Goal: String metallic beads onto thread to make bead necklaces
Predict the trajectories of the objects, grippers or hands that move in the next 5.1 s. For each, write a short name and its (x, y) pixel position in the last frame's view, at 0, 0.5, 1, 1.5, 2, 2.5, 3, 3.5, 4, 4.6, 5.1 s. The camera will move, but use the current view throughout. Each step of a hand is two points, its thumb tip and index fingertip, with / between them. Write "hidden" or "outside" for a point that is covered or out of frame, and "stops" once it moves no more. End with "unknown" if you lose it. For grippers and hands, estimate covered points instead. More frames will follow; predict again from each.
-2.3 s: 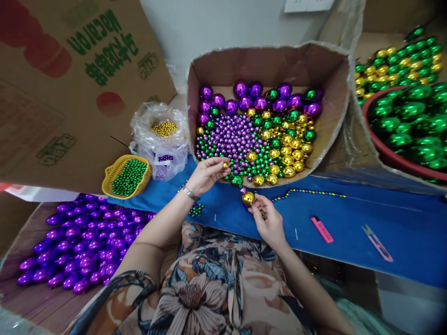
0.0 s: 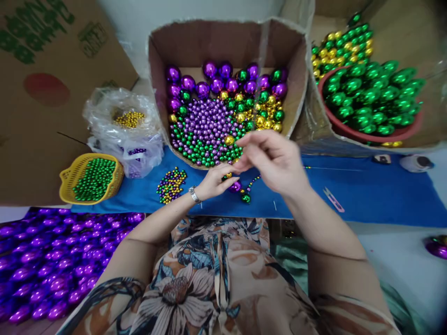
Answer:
partly strung bead necklace: (246, 197) (248, 186) (248, 179) stops
long beading needle: hidden hidden hidden (290, 160) (254, 166) (226, 171) (224, 180) (229, 182) (223, 169) (231, 168) (228, 169)
large purple bead: (203, 90) (203, 90) (203, 90) (203, 90) (205, 84) (209, 140) (204, 149) (219, 170) (231, 180) stops
left hand: (239, 180)/(242, 174) (233, 202)/(235, 201) (222, 196)/(227, 187) (209, 149)/(211, 143) (210, 94)/(207, 80) (206, 136)/(204, 136) (204, 146)/(201, 145) (222, 177)/(215, 161) (216, 156)/(219, 153) (236, 153)/(236, 149) (220, 154)/(224, 152)

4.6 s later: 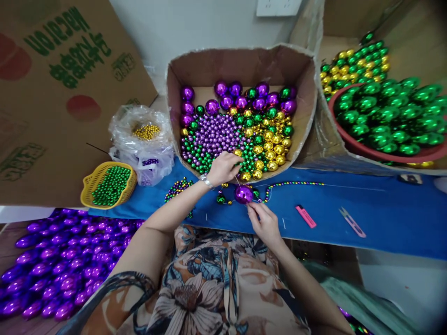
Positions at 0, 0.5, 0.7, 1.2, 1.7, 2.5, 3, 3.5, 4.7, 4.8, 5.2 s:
long beading needle: (237, 181) (234, 182) (235, 184) (242, 209) (248, 194) (237, 188) (237, 194) (237, 195) (235, 183) (234, 184) (233, 187)
large purple bead: (243, 195) (240, 194) (241, 194) (239, 211) (246, 209) stops
medium gold bead: hidden hidden hidden (246, 176) (248, 176) (222, 174) (227, 184) (226, 186) (244, 195) (243, 195) (241, 197)
small green bead: hidden (226, 170) (228, 174) (235, 206) hidden hidden hidden hidden hidden hidden hidden
left hand: (243, 167)/(243, 164) (226, 169)/(230, 167) (229, 174)/(232, 170) (235, 205)/(238, 205) (250, 183)/(252, 174) (221, 169)/(227, 166) (229, 184)/(233, 176) (229, 188)/(230, 178) (224, 166)/(225, 165) (224, 170)/(226, 170) (225, 171)/(225, 173)

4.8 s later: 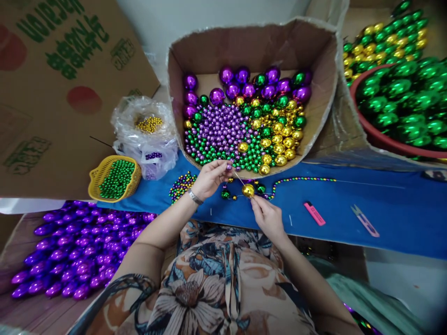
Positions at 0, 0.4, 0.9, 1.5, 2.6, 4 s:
long beading needle: (240, 180) (238, 183) (238, 182) (249, 174) (265, 173) (251, 180)
medium gold bead: (248, 191) (246, 193) (247, 193) (258, 189) (269, 187) (260, 192)
small lilac bead: (229, 167) (229, 170) (230, 170) (253, 180) (265, 178) (254, 184)
left hand: (229, 164)/(231, 164) (229, 166)/(230, 168) (231, 168)/(229, 166) (259, 149)/(261, 146) (282, 123)/(291, 110) (251, 171)/(253, 165)
right hand: (253, 202)/(248, 199) (252, 203)/(247, 199) (251, 203)/(247, 199) (261, 201)/(256, 198) (273, 198)/(266, 197) (266, 202)/(260, 196)

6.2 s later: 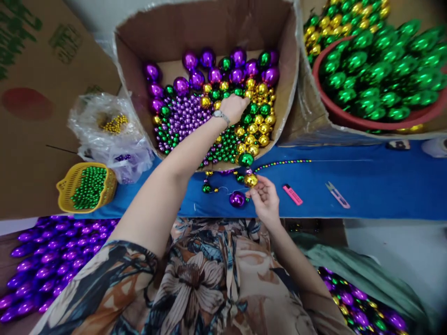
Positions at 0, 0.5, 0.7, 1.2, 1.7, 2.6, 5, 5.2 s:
partly strung bead necklace: (241, 178) (241, 178) (241, 178) (241, 178) (241, 178) (235, 186) (233, 185) (223, 186)
long beading needle: (244, 153) (250, 154) (253, 154) (237, 160) (220, 165) (210, 194) hidden (337, 161)
large purple bead: (237, 199) (237, 199) (237, 199) (237, 199) (237, 199) (239, 199) (191, 186) (190, 186)
medium gold bead: (251, 181) (254, 184) (257, 187) (245, 190) (235, 190) (219, 206) hidden (209, 193)
medium green bead: (246, 160) (252, 163) (255, 164) (239, 169) (225, 172) (214, 196) (230, 191) (228, 192)
small lilac bead: (249, 171) (253, 176) (255, 177) (242, 181) (230, 182) hidden hidden (218, 193)
small gold bead: hidden hidden hidden (239, 120) (212, 159) (205, 192) hidden (241, 189)
left hand: (238, 114)/(246, 108) (241, 112)/(248, 110) (242, 112)/(247, 112) (235, 125)/(238, 118) (210, 159)/(214, 155) (209, 195)/(209, 188) (230, 184)/(230, 177) (183, 117)/(184, 111)
right hand: (252, 191)/(257, 178) (253, 195)/(260, 182) (256, 198)/(263, 184) (249, 200)/(253, 185) (240, 201)/(240, 186) (225, 211)/(220, 197) unknown

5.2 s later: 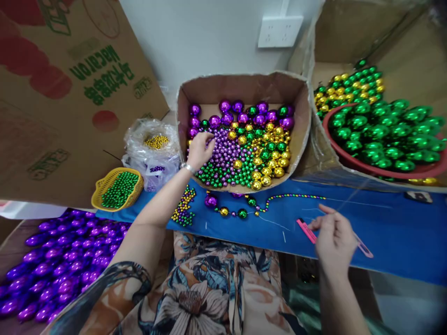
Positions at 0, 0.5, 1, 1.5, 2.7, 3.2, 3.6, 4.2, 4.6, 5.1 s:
long beading needle: (351, 196) (269, 192) (244, 192) (243, 193) (244, 199) (239, 196) (245, 189) (246, 189) (245, 191) (257, 220)
large purple bead: (214, 122) (218, 115) (228, 165) (227, 169) (233, 184) (245, 204) (254, 203) (254, 204) (253, 205) (252, 222)
small green bead: hidden hidden hidden hidden hidden hidden hidden (238, 176) (239, 180) (250, 216)
left hand: (215, 143)/(216, 138) (224, 123)/(217, 113) (221, 154)/(230, 160) (220, 157)/(229, 161) (231, 180)/(233, 172) (236, 196)/(240, 185) (237, 181)/(241, 180) (238, 174)/(240, 173) (239, 180)/(241, 179) (248, 208)/(249, 208)
right hand: (326, 215)/(318, 208) (268, 213)/(262, 202) (253, 212)/(246, 203) (253, 213)/(247, 205) (254, 215)/(249, 207) (254, 217)/(249, 214) (262, 217)/(257, 217) (262, 218)/(256, 216) (262, 219)/(257, 216) (263, 228)/(260, 223)

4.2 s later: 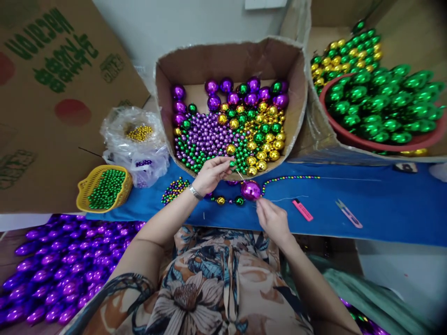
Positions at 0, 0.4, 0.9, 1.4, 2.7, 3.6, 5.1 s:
long beading needle: (241, 176) (240, 179) (254, 206) (252, 187) (245, 188) (246, 176) (237, 173)
large purple bead: (251, 191) (249, 192) (250, 208) stops
medium gold bead: (230, 150) (230, 150) (230, 150) (232, 149) (234, 174) (255, 191) (250, 190)
small green bead: (233, 164) (234, 168) (247, 203) hidden hidden hidden hidden
left hand: (232, 162)/(234, 160) (233, 168)/(235, 166) (245, 196)/(246, 195) (236, 154)/(235, 142) (235, 181)/(238, 169) (237, 157)/(238, 155) (221, 154)/(224, 149)
right hand: (259, 204)/(254, 202) (259, 205)/(254, 202) (261, 213)/(258, 208) (258, 203)/(252, 198) (255, 203)/(251, 198) (260, 201)/(255, 200) (256, 201)/(251, 199)

